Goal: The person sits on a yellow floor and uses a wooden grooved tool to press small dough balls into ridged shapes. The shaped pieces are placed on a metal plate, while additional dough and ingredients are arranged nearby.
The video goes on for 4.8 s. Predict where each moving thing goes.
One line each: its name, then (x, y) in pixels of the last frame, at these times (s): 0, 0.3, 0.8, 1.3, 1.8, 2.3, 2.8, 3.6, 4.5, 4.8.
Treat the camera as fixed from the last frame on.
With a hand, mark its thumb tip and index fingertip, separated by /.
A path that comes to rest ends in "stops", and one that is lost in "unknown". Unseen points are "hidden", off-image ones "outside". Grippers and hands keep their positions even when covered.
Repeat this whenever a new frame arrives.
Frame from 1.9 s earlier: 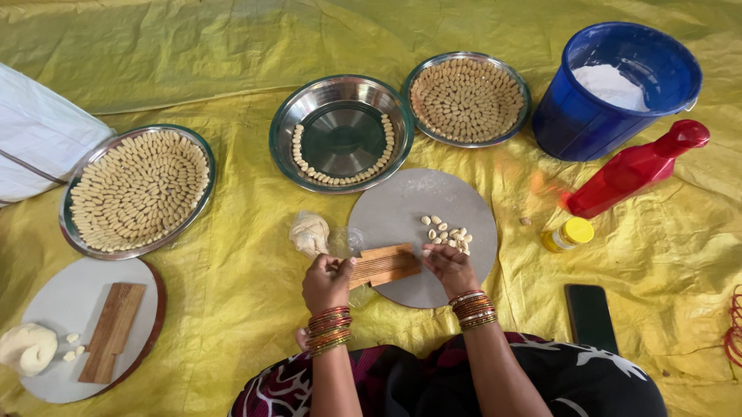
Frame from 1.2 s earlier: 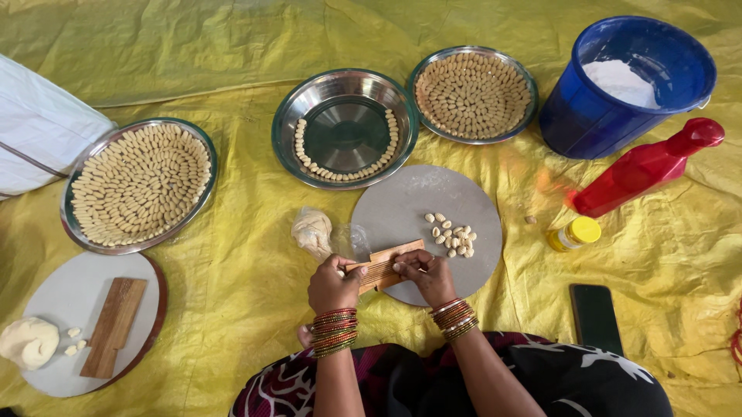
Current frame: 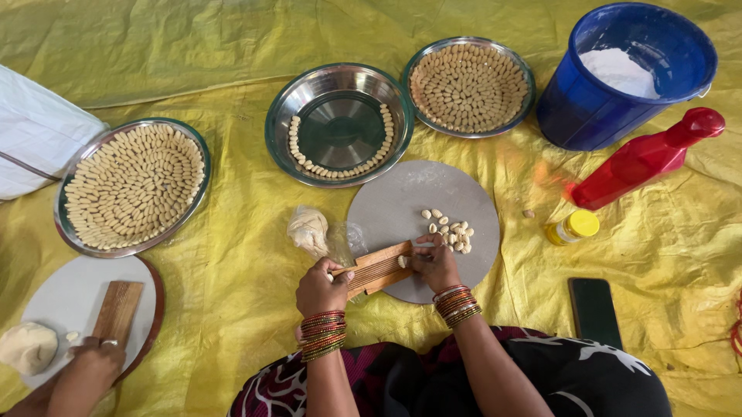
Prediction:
handful of dough: (330, 277) (326, 276) (323, 275) (324, 276) (324, 276) (353, 276) (382, 276) (389, 278) stops
small dough piece: (402, 262) (405, 262) (404, 261) (409, 255) (418, 245) (417, 233) stops
left hand: (352, 272)/(340, 273) (349, 271)/(338, 269) (347, 269)/(337, 268) (345, 270)/(336, 270) (345, 272)/(336, 274) (348, 272)/(340, 272) (363, 242)/(372, 231) (397, 251)/(390, 243) (393, 250)/(403, 265) (389, 254)/(395, 265)
right hand: (409, 262)/(416, 243) (414, 261)/(418, 245) (422, 256)/(416, 251) (414, 259)/(414, 250) (427, 252)/(423, 244) (421, 252)/(418, 237) (387, 278)/(376, 261) (397, 266)/(395, 263) (402, 260)/(396, 253) (398, 262)/(394, 255)

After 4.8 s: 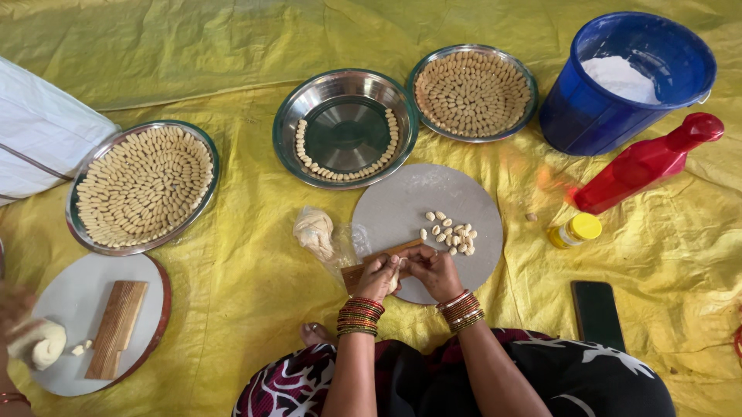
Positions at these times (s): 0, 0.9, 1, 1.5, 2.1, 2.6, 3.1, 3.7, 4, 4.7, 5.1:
small dough piece: hidden hidden (416, 253) (424, 247) (430, 243) (424, 249) (420, 252) (404, 260) (407, 259) (415, 259) (418, 259)
left hand: (395, 254)/(401, 266) (402, 259)/(395, 274) (398, 263)/(397, 270) (377, 252)/(379, 249) (397, 249)/(390, 249) (365, 259)/(342, 247) (355, 250)/(351, 269) (377, 257)/(358, 279) (377, 258)/(357, 278) (374, 262)/(354, 281) (372, 262)/(358, 276)
right hand: (404, 263)/(400, 256) (407, 265)/(407, 260) (414, 257)/(413, 252) (431, 249)/(425, 243) (433, 243)/(430, 242) (422, 249)/(420, 244) (422, 254)/(419, 248) (404, 260)/(406, 257) (408, 259)/(411, 256) (426, 256)/(426, 249) (427, 258)/(427, 253)

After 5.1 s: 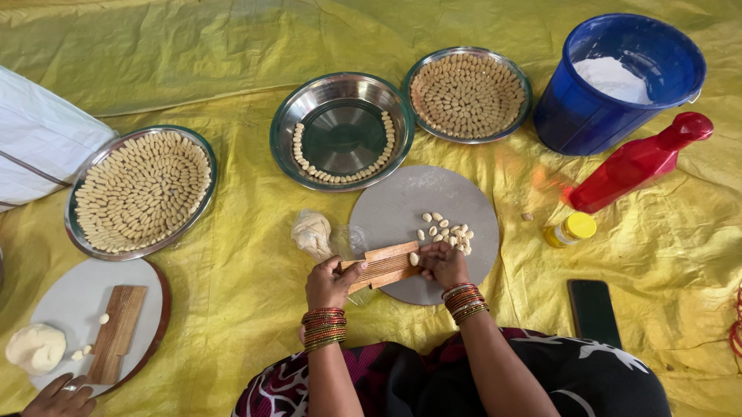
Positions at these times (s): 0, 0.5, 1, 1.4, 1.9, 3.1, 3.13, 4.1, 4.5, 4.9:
small dough piece: (414, 258) (410, 258) (410, 254) (419, 246) (433, 242) stops
left hand: (367, 262)/(353, 276) (361, 260)/(346, 271) (356, 259)/(341, 273) (355, 260)/(342, 272) (353, 247)/(353, 256) (393, 253)/(389, 247) (394, 253)/(388, 246) (361, 247)/(369, 261) (355, 251)/(351, 257) (337, 262)/(318, 245)
right hand: (423, 258)/(423, 252) (421, 252)/(418, 246) (418, 258)/(414, 251) (426, 253)/(424, 246) (404, 262)/(398, 247) (400, 263)/(396, 256) (400, 263)/(397, 256) (436, 244)/(427, 237) (434, 237)/(428, 236) (437, 236)/(432, 236)

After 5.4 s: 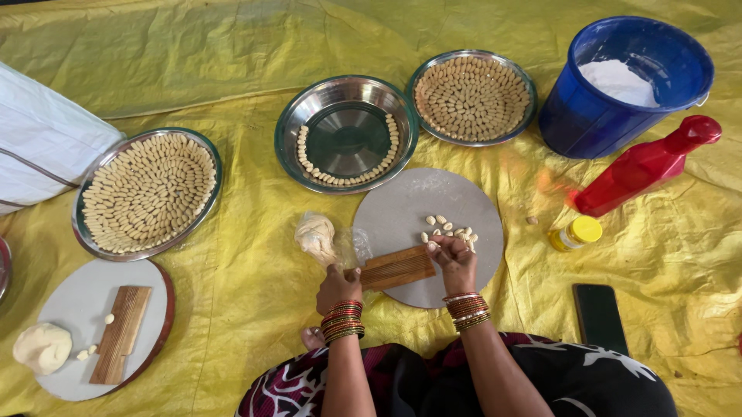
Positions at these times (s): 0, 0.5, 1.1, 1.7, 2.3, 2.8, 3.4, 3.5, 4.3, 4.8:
small dough piece: (431, 246) (413, 257) (401, 266) (406, 266) (414, 266) (416, 263) (414, 258) (415, 257) (430, 242) (428, 242)
left hand: (359, 270)/(338, 271) (373, 261)/(356, 276) (375, 260)/(354, 272) (372, 262)/(353, 275) (371, 263)/(352, 276) (367, 260)/(351, 273) (366, 260)/(350, 272) (366, 259)/(350, 272) (357, 267)/(344, 279) (358, 263)/(350, 264)
right hand: (433, 246)/(434, 238) (416, 255)/(414, 252) (402, 266)/(404, 262) (414, 265)/(413, 261) (421, 266)/(422, 262) (431, 267)/(421, 260) (414, 262)/(416, 253) (420, 259)/(416, 250) (445, 247)/(436, 244) (405, 270)/(399, 260)

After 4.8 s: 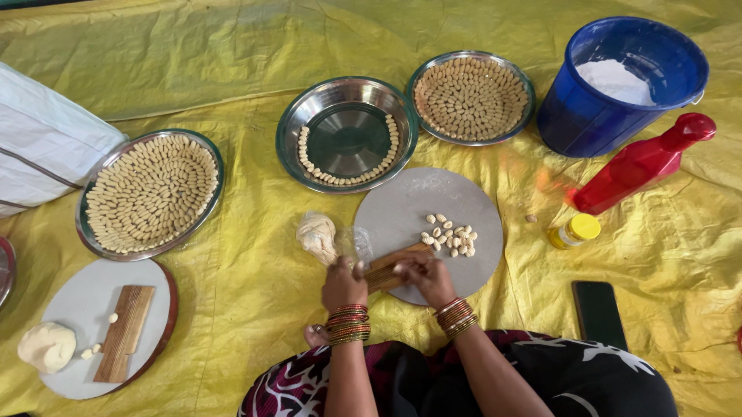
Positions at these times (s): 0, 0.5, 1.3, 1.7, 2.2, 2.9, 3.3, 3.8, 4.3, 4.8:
small dough piece: hidden hidden hidden hidden hidden (421, 245) (421, 251) (422, 253) (422, 252) (411, 257)
left hand: (358, 262)/(350, 263) (391, 255)/(382, 249) (396, 257)/(390, 245) (403, 259)/(398, 244) (395, 262)/(389, 239) (400, 265)/(388, 241) (383, 247)/(384, 269) (374, 264)/(365, 252) (362, 276)/(348, 282) (374, 256)/(361, 268)
right hand: (404, 268)/(399, 258) (390, 286)/(388, 279) (399, 269)/(396, 265) (406, 262)/(406, 258) (399, 266)/(390, 261) (427, 246)/(421, 243) (422, 250)/(418, 247) (425, 250)/(418, 246) (424, 254)/(421, 250) (416, 256)/(414, 253)

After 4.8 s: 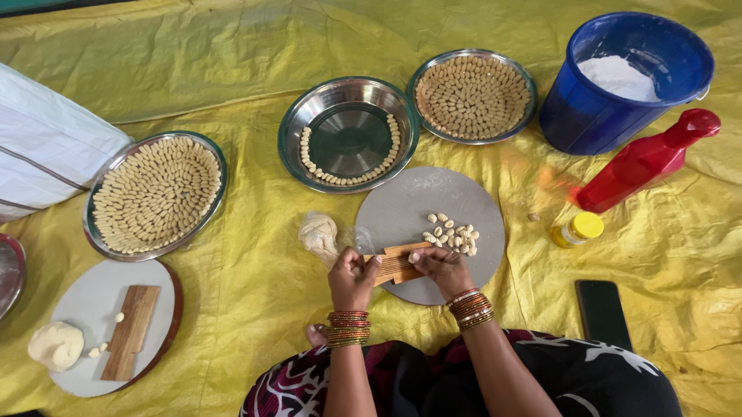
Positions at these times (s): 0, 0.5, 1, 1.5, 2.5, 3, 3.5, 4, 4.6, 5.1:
small dough piece: (414, 257) (403, 264) (408, 263) (414, 261) (415, 261) (422, 237) (406, 233) stops
left hand: (377, 257)/(364, 269) (379, 256)/(363, 267) (376, 257)/(361, 268) (375, 257)/(359, 270) (366, 255)/(354, 269) (344, 269)/(340, 268) (385, 248)/(383, 240) (393, 251)/(400, 251) (399, 256)/(390, 244) (403, 271)/(396, 249)
right hand: (420, 256)/(417, 253) (406, 263)/(407, 258) (413, 262)/(413, 258) (421, 261)/(422, 257) (413, 264)/(416, 255) (442, 242)/(439, 230) (396, 282)/(390, 274) (396, 276)/(391, 267) (406, 261)/(402, 258) (422, 254)/(418, 246)

